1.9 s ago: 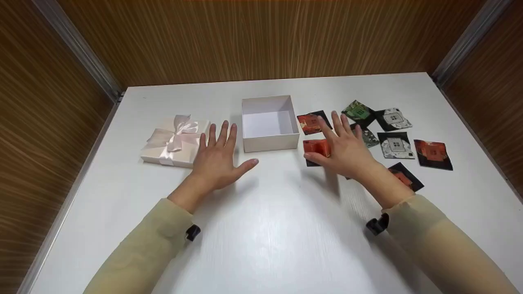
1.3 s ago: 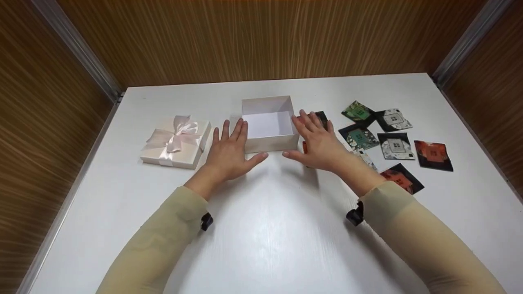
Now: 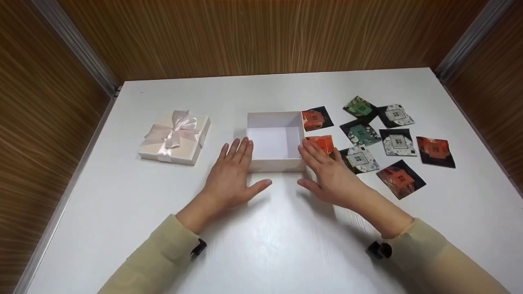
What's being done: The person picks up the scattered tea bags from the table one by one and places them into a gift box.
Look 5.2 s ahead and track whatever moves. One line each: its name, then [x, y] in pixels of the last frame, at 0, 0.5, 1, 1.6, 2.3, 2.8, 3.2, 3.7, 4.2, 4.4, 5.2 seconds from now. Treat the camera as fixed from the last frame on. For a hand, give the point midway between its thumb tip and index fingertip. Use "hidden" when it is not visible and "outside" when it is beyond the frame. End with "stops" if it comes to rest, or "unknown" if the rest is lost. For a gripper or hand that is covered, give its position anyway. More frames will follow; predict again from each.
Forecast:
open pale pink gift box: [275, 141] [278, 151] [279, 158] stops
left hand: [265, 158] [266, 172] [267, 180] [267, 180] [266, 154] stops
right hand: [303, 162] [307, 175] [309, 182] [310, 186] [310, 186] [317, 179] [359, 148] [404, 124] [436, 122] [440, 126] [433, 145]

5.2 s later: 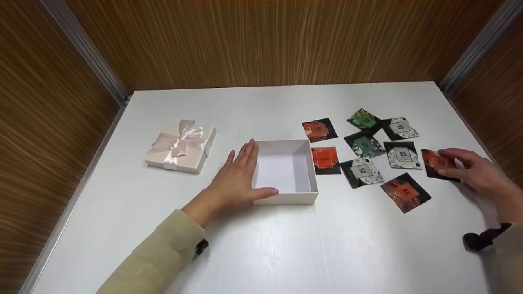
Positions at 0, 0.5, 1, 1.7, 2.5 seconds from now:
red and black tea bag: [440, 165] [443, 165] [441, 160] [434, 138] [368, 138]
right hand: [439, 158] [442, 155] [445, 150] [438, 129] [371, 131]

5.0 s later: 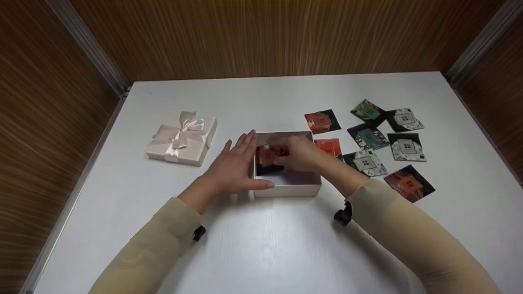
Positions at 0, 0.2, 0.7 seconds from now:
right hand: [275, 153] [276, 149] [314, 132]

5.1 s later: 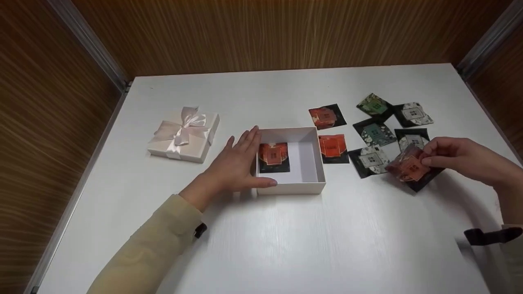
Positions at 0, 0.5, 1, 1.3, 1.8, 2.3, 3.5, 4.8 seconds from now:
red and black tea bag: [414, 167] [390, 151] [344, 138] [316, 140] [289, 146] [276, 150] [272, 154] [273, 157]
right hand: [426, 157] [400, 140] [359, 133] [331, 137] [303, 144] [288, 147] [280, 155] [284, 157]

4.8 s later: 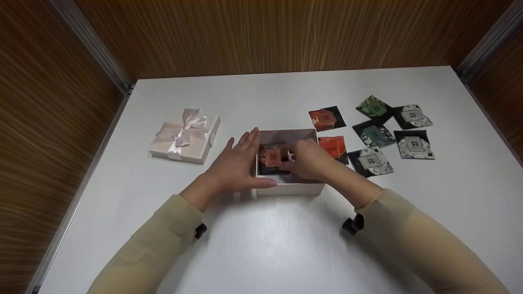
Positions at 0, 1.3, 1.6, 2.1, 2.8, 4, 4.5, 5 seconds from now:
white and black floral tea bag: [414, 145] [414, 145] [414, 145] [416, 144] [416, 144] [417, 144] [420, 136] [395, 118]
right hand: [284, 158] [423, 121] [426, 127] [422, 134] [420, 139] [421, 139] [428, 128] [404, 115]

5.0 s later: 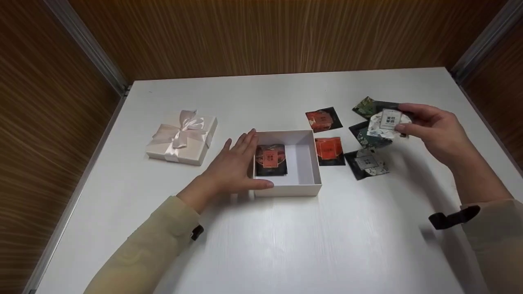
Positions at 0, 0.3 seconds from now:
white and black floral tea bag: [390, 120] [358, 121]
right hand: [400, 116] [367, 116]

